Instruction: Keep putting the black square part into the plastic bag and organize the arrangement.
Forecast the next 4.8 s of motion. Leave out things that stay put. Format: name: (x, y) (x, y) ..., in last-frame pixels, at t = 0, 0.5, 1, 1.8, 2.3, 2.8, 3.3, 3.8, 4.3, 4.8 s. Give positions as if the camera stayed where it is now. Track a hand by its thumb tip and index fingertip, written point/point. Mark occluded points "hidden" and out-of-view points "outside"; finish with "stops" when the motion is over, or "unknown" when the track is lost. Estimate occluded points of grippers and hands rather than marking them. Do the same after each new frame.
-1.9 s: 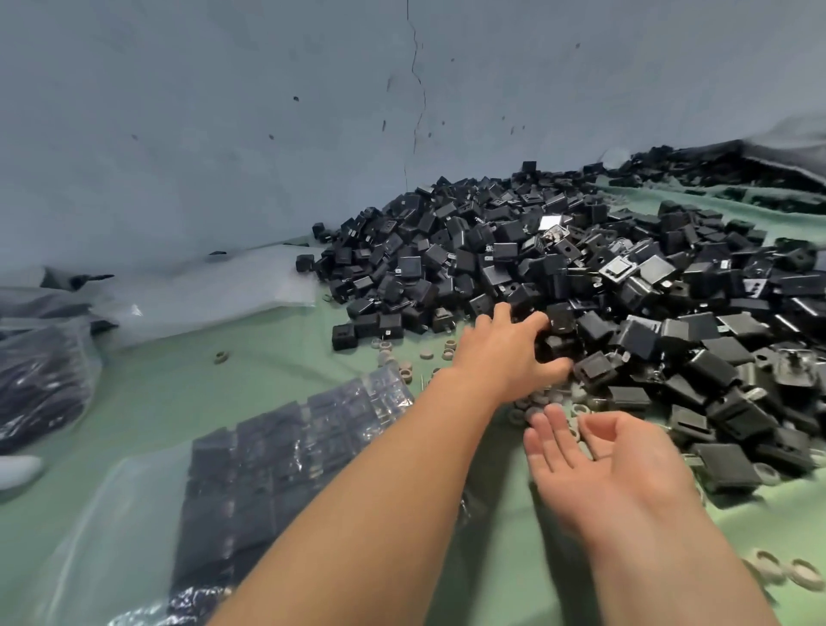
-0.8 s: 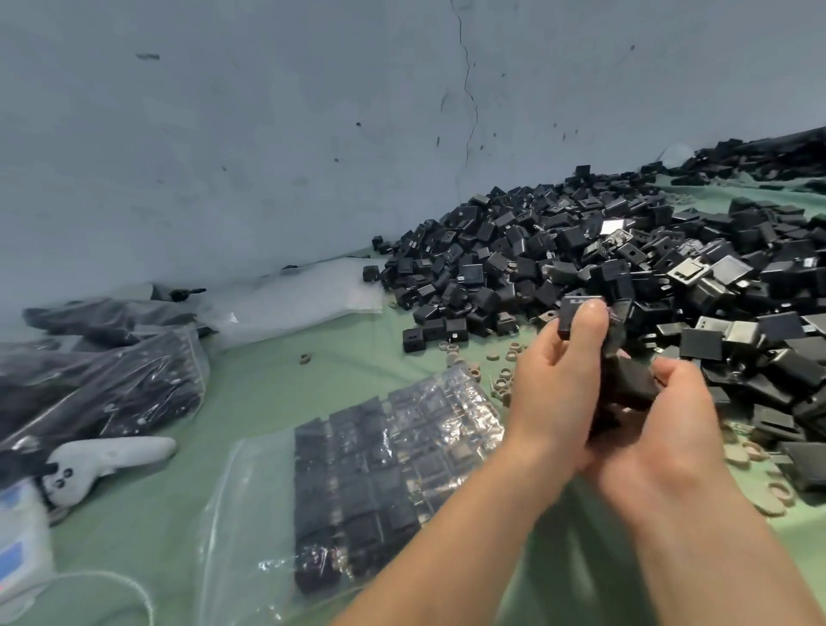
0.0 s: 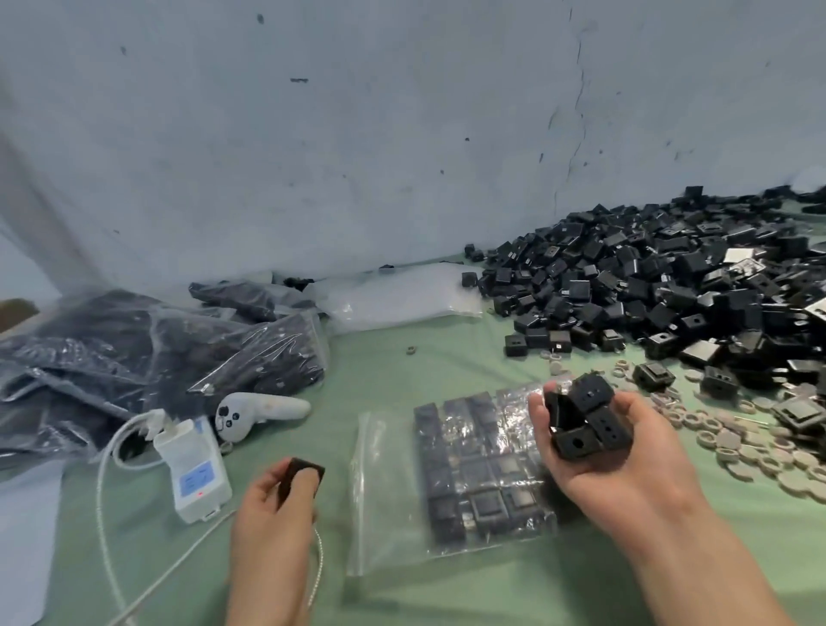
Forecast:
clear zip bag of black parts: (497, 471) (497, 471) (497, 471) (477, 470) (476, 469) (479, 471) (478, 481) (484, 494) (467, 473) (467, 473)
handful of black square parts: (587, 418) (559, 426) (553, 415) (543, 424) (543, 434) (544, 422) (533, 400) (487, 392) (472, 448) (513, 460)
black square part: (302, 478) (349, 476) (345, 481) (379, 493) (393, 492) (387, 445) (403, 422) stops
black square part: hidden hidden hidden hidden hidden hidden hidden hidden (453, 407) (301, 446)
left hand: (315, 468)/(305, 457) (352, 463)/(345, 458) (341, 466)/(347, 469) (366, 455)/(370, 464) (380, 466)/(363, 446) (362, 434)/(366, 436) (371, 415)/(382, 421) (364, 420)/(374, 422) (443, 406)/(454, 382) (324, 429)/(303, 427)
right hand: (597, 385)/(559, 380) (562, 395)/(525, 388) (556, 383)/(518, 382) (549, 391)/(506, 393) (543, 401)/(509, 397) (545, 391)/(508, 387) (534, 370)/(501, 367) (492, 351)/(461, 367) (455, 392)/(430, 404) (508, 407)/(495, 407)

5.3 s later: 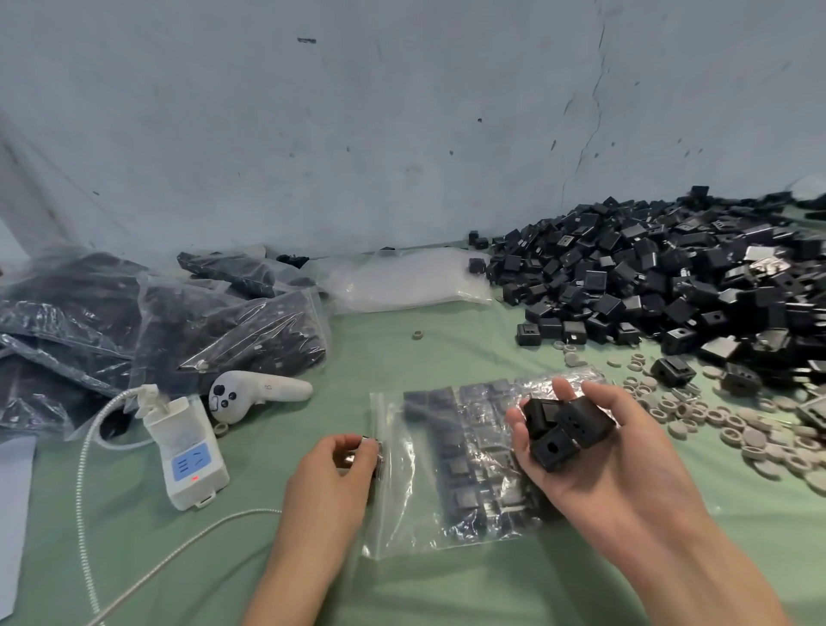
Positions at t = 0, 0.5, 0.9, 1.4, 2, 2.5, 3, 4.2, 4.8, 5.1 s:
clear zip bag of black parts: (503, 462) (497, 456) (493, 455) (505, 461) (505, 461) (505, 461) (505, 461) (514, 463) (543, 437) (543, 437)
handful of black square parts: (565, 430) (542, 408) (533, 395) (522, 415) (469, 459) (530, 459) (552, 464) (563, 459) (490, 493) (497, 498)
black square part: (361, 458) (403, 446) (422, 428) (418, 421) stops
black square part: hidden hidden hidden hidden (467, 454) (326, 457) (348, 486) (424, 451) stops
left hand: (371, 440)/(370, 446) (381, 424)/(379, 416) (397, 416)/(396, 404) (353, 411)/(354, 384) (481, 480)/(474, 453) (335, 452)/(325, 429) (322, 503)/(365, 473) (390, 442)/(391, 421) (422, 405)/(432, 388) (441, 439)/(442, 414)
right hand: (569, 380)/(548, 385) (543, 364)/(527, 364) (533, 354)/(516, 353) (521, 366)/(498, 369) (484, 411)/(461, 426) (528, 403)/(518, 411) (548, 402)/(535, 407) (559, 405)/(550, 399) (450, 433)/(434, 398) (460, 427)/(450, 410)

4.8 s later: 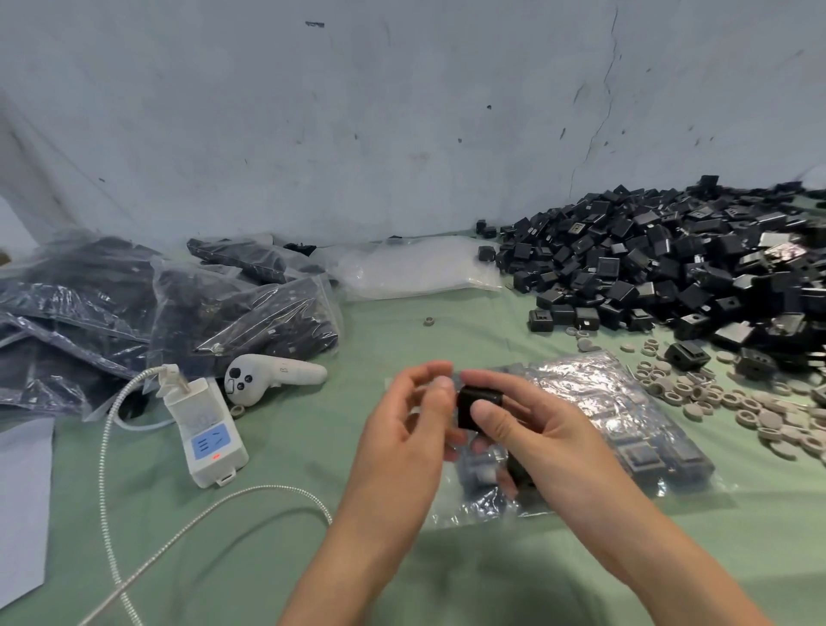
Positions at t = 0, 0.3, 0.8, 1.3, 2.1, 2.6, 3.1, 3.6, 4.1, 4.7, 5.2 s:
clear zip bag of black parts: (568, 407) (568, 407) (568, 407) (513, 444) (514, 443) (520, 441) stops
black square part: (479, 408) (477, 412) (361, 447) (391, 462) (418, 463) (446, 454) stops
black square part: hidden hidden (560, 435) (556, 418) (551, 409) (551, 407) (554, 402) (539, 378) (450, 402) (339, 433) (381, 484)
left hand: (445, 383)/(455, 366) (465, 417)/(465, 392) (353, 436)/(350, 421) (393, 441)/(404, 454) (391, 435)/(389, 411) (402, 436)/(402, 418) (404, 438)/(404, 424) (381, 433)/(393, 421) (417, 405)/(433, 396) (336, 433)/(326, 421) (381, 454)/(392, 466)
right hand: (476, 409)/(458, 376) (486, 403)/(472, 389) (555, 372)/(533, 372) (566, 376)/(554, 372) (555, 415)/(545, 370) (553, 431)/(544, 372) (551, 427)/(546, 372) (538, 383)/(538, 359) (452, 428)/(451, 375) (495, 409)/(483, 376) (507, 418)/(489, 393)

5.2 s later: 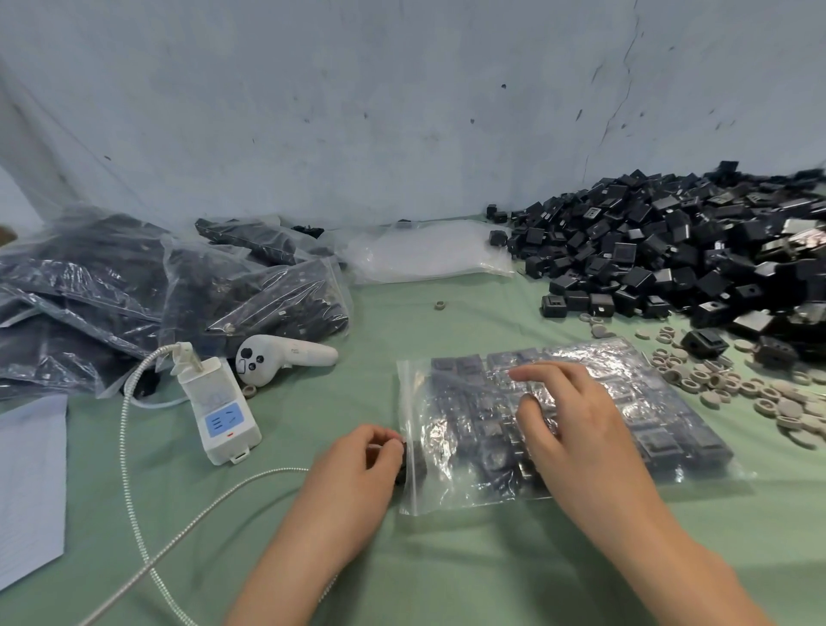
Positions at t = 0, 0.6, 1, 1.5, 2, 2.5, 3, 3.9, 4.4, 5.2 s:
clear zip bag of black parts: (542, 419) (545, 421) (545, 423) (540, 422) (541, 422) (539, 423) (537, 426) (537, 446) (550, 432) (550, 432)
black square part: (395, 465) (426, 476) (446, 475) (467, 464) (469, 464) (466, 464) hidden hidden hidden hidden
left hand: (396, 435)/(406, 448) (412, 428)/(411, 411) (416, 424)/(409, 400) (439, 422)/(428, 393) (432, 423)/(429, 403) (408, 422)/(411, 394) (453, 385)/(455, 359) (512, 386)/(492, 343) (590, 317)/(568, 276) (630, 314)/(609, 270)
right hand: (525, 401)/(506, 376) (529, 397)/(509, 373) (530, 396)/(510, 373) (522, 408)/(504, 396) (508, 420)/(496, 398) (503, 407)/(484, 387) (523, 375)/(510, 339) (516, 364)/(528, 328) (684, 309)/(671, 294) (740, 306)/(725, 288)

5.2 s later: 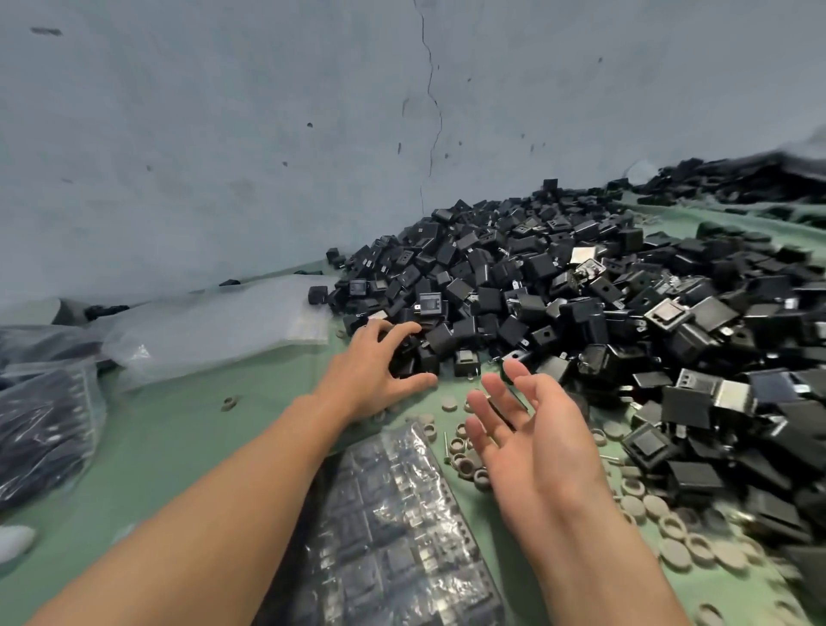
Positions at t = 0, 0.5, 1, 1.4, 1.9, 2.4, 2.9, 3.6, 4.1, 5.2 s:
clear zip bag of black parts: (381, 542) (381, 542) (381, 542) (381, 542) (381, 542) (381, 542) (381, 542) (381, 542) (381, 542) (327, 569)
handful of black square parts: (403, 351) (384, 345) (390, 340) (389, 342) (299, 328) outside outside outside (302, 488) (347, 532)
black square part: hidden hidden hidden hidden hidden hidden hidden hidden (289, 520) (333, 566)
left hand: (437, 378)/(417, 325) (418, 356)/(396, 328) (419, 351)/(396, 321) (414, 358)/(391, 327) (299, 272)/(341, 299) (20, 581)/(213, 531) outside outside outside outside/(93, 606)
right hand: (509, 377)/(494, 356) (489, 383)/(476, 363) (509, 388)/(500, 372) (513, 391)/(505, 371) (511, 383)/(496, 361) (218, 566)/(196, 599) outside outside/(167, 590) (308, 448)/(287, 424) (351, 492)/(335, 458)

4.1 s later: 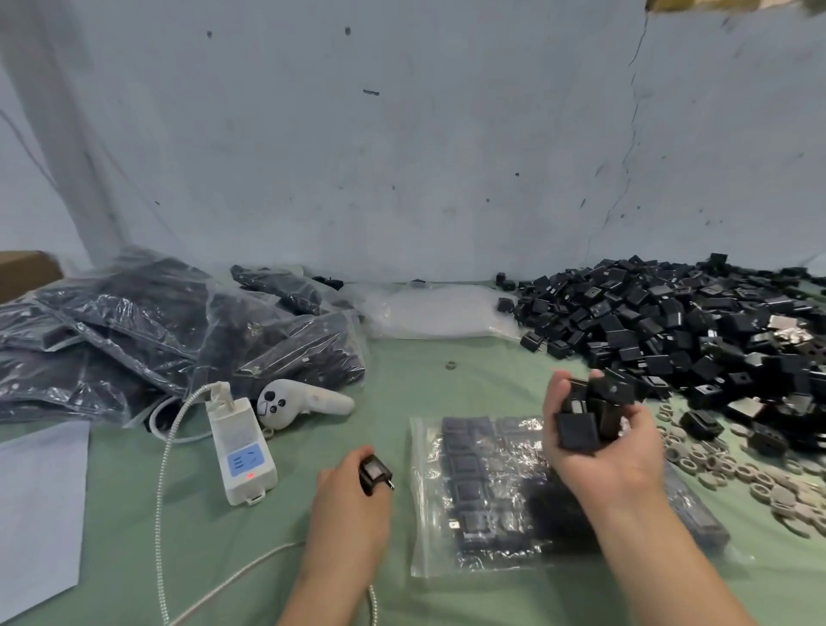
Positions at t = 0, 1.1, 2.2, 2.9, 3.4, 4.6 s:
handful of black square parts: (591, 413) (616, 451) (607, 431) (591, 437) (591, 448) (630, 436)
black square part: (376, 474) (437, 451) (459, 429) (467, 425) stops
black square part: (577, 431) (603, 469) (596, 454) (578, 462) (570, 475) (413, 433)
left hand: (380, 481)/(374, 443) (430, 456)/(438, 446) (453, 428)/(456, 436) (415, 394)/(416, 386) (603, 496)/(570, 457) (426, 444)/(416, 420)
right hand: (603, 389)/(585, 372) (623, 426)/(612, 403) (614, 407)/(596, 382) (599, 406)/(589, 387) (604, 414)/(593, 402) (652, 409)/(623, 395)

